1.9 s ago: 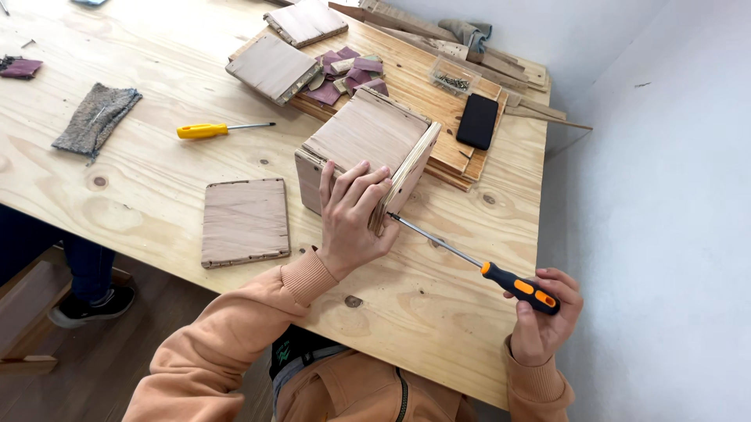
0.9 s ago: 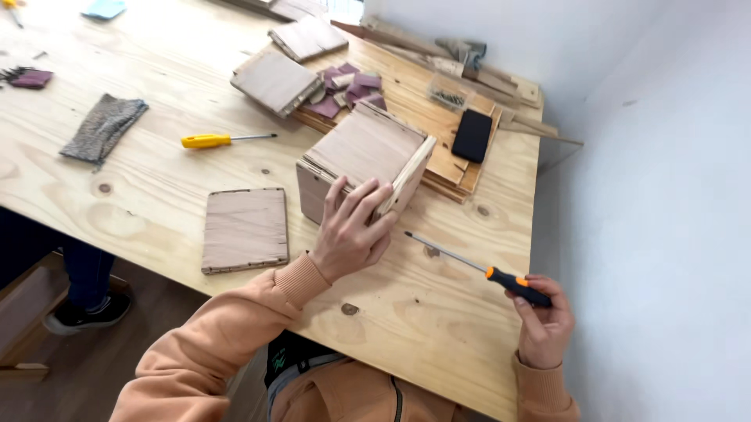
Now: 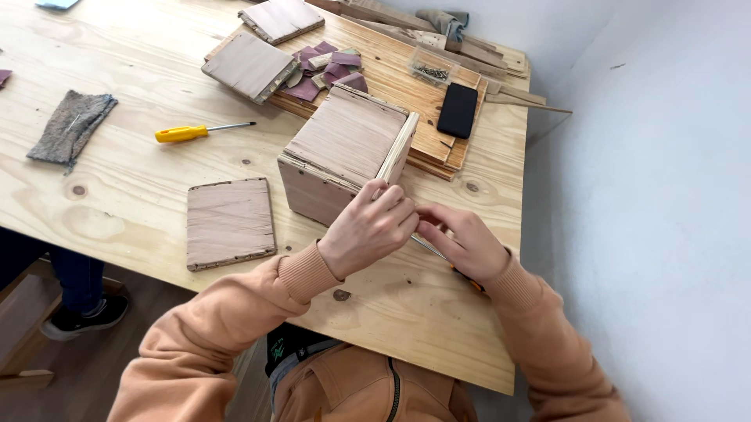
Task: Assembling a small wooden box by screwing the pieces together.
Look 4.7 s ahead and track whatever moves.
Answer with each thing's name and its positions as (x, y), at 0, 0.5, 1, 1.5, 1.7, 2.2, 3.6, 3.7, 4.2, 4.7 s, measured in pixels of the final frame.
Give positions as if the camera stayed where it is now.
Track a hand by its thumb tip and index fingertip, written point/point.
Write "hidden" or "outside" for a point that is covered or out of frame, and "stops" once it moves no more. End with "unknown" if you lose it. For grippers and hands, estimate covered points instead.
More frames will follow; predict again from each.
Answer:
black and orange screwdriver: (455, 268) (455, 268) (455, 268) (447, 264) (464, 254) (467, 227) (461, 229) (459, 229) (460, 224) (466, 218)
small screw: hidden (422, 239) (447, 143) hidden hidden hidden hidden hidden hidden hidden
left hand: (405, 211)/(400, 217) (421, 225)/(408, 228) (392, 202)/(376, 164) (387, 205)/(373, 157) (378, 203)/(378, 160) (378, 191)/(379, 168) (373, 190)/(379, 171) stops
right hand: (420, 226)/(411, 216) (417, 240)/(418, 237) (454, 142)/(454, 136) (474, 298)/(477, 268) (492, 272)/(498, 253) (511, 250)/(513, 237) (511, 243)/(506, 239) (510, 244)/(508, 238) (516, 250)/(536, 235) (524, 237)/(536, 224)

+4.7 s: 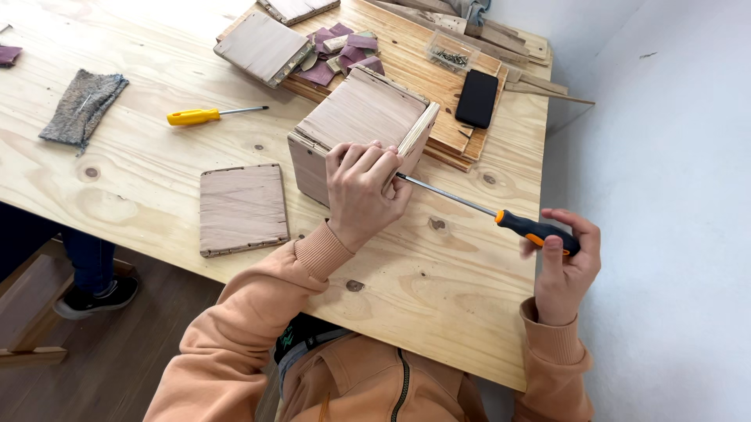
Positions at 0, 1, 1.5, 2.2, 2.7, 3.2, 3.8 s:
black and orange screwdriver: (500, 217) (503, 222) (503, 224) (491, 253) (458, 268) stops
small screw: hidden (400, 175) (399, 175) (416, 217) (446, 206) (474, 195) hidden
left hand: (390, 182)/(399, 166) (393, 179)/(401, 163) (395, 176)/(402, 163) (404, 172)/(410, 175) (453, 235)/(457, 236) (446, 228)/(450, 223) (411, 193)/(404, 189)
right hand: (550, 235)/(563, 222) (536, 249)/(567, 219) (536, 249)/(569, 221) (521, 273)/(532, 262) (472, 275)/(474, 258) (469, 195)/(465, 186) (486, 147)/(486, 141)

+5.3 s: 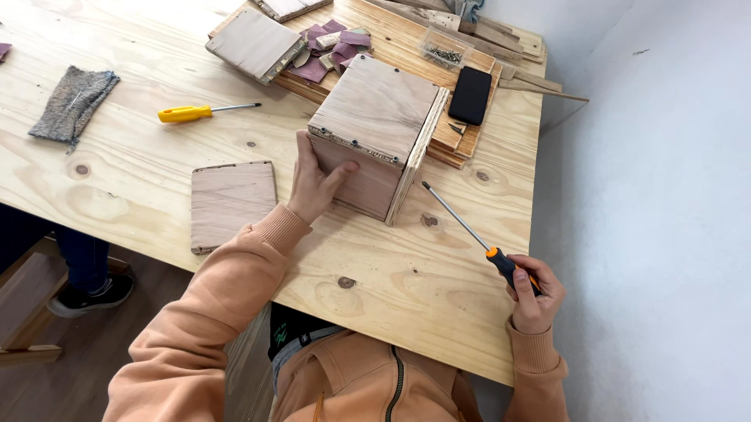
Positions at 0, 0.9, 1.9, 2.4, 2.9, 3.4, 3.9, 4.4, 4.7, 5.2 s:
black and orange screwdriver: (492, 253) (513, 226) (487, 225) (484, 227) (483, 228) (483, 228) (465, 252) (442, 260) (438, 266) (438, 266)
plywood box: (375, 138) (378, 138) (366, 127) (364, 124) (363, 124) (363, 124) (362, 125) (365, 127) stops
small screw: hidden hidden hidden (386, 177) (386, 177) (388, 178) (408, 200) (429, 221) (429, 221) (444, 177)
left hand: (352, 161)/(321, 138) (370, 121)/(341, 77) (391, 174)/(404, 141) (384, 182)/(406, 139) (382, 182)/(405, 140) (385, 178)/(402, 161) (390, 182)/(393, 183) (391, 180)/(399, 175) (389, 168)/(365, 118) (359, 144)/(323, 99)
right hand: (520, 266)/(513, 259) (543, 240)/(557, 228) (518, 248)/(547, 229) (520, 250)/(536, 233) (516, 250)/(537, 239) (518, 253)/(537, 240) (503, 254)/(505, 241) (466, 266)/(465, 250) (453, 259)/(451, 243) (444, 182)/(445, 184)

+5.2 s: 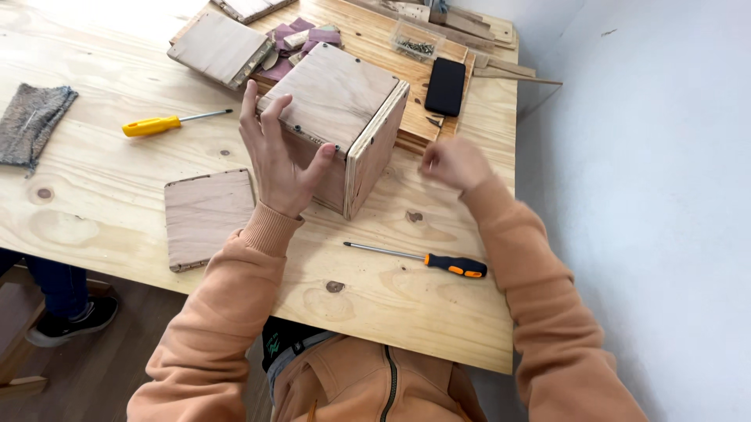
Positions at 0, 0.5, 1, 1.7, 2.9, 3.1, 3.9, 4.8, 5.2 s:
black and orange screwdriver: (424, 259) (424, 259) (422, 258) (424, 257) (458, 227) (457, 227) stops
small screw: (422, 168) (437, 119) hidden hidden hidden hidden hidden hidden hidden
left hand: (331, 141)/(289, 96) (326, 136)/(260, 81) (311, 98)/(282, 73) (329, 103)/(282, 51) (362, 175)/(325, 135) (383, 193)/(368, 153) stops
right hand: (424, 172)/(425, 173) (442, 123)/(443, 117) (439, 274)/(444, 244) (450, 272)/(450, 248) (490, 232)/(510, 225) (489, 233)/(509, 226) (488, 235)/(510, 229) (491, 236)/(492, 236) (497, 236)/(497, 234)

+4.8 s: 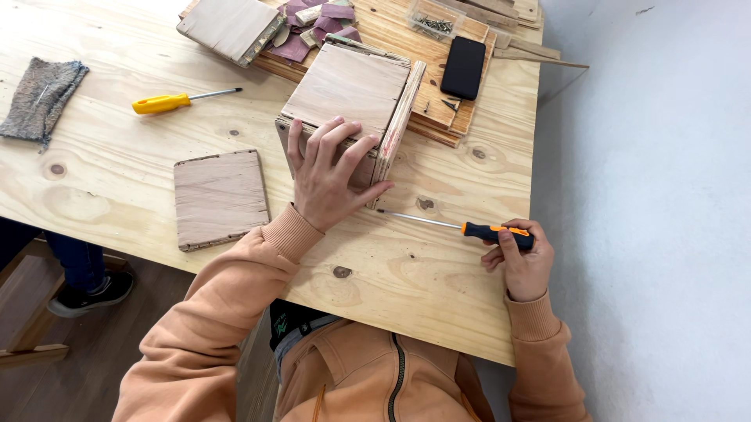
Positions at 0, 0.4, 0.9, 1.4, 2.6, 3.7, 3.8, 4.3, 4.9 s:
right hand: (504, 228)/(505, 228) (510, 228)/(509, 226) (511, 229)/(512, 226) (511, 229)/(511, 227) (514, 226)/(501, 231) (508, 233)/(498, 230) (514, 230)/(498, 232) (509, 239)/(502, 232) (509, 240)/(524, 225)

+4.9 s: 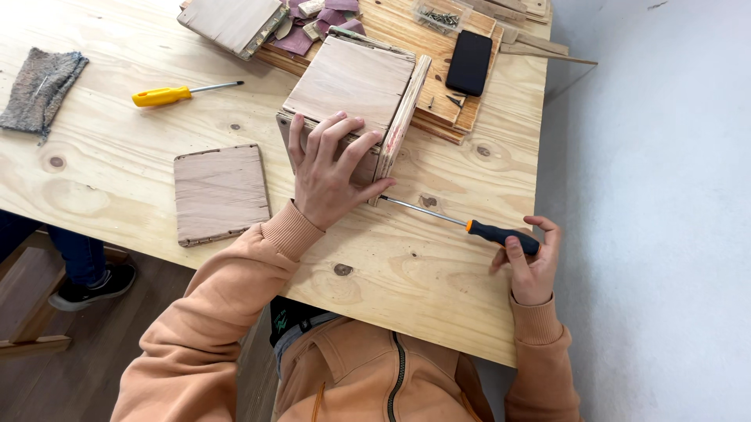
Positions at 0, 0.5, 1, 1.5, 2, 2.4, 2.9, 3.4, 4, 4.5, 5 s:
right hand: (515, 239)/(530, 224) (518, 238)/(523, 229) (508, 236)/(515, 224) (501, 243)/(525, 223) (503, 242)/(514, 226) (505, 246)/(516, 225) (499, 248)/(525, 231) (508, 249)/(522, 235) (502, 246)/(518, 233) (505, 239)/(513, 226) (498, 242)/(507, 225)

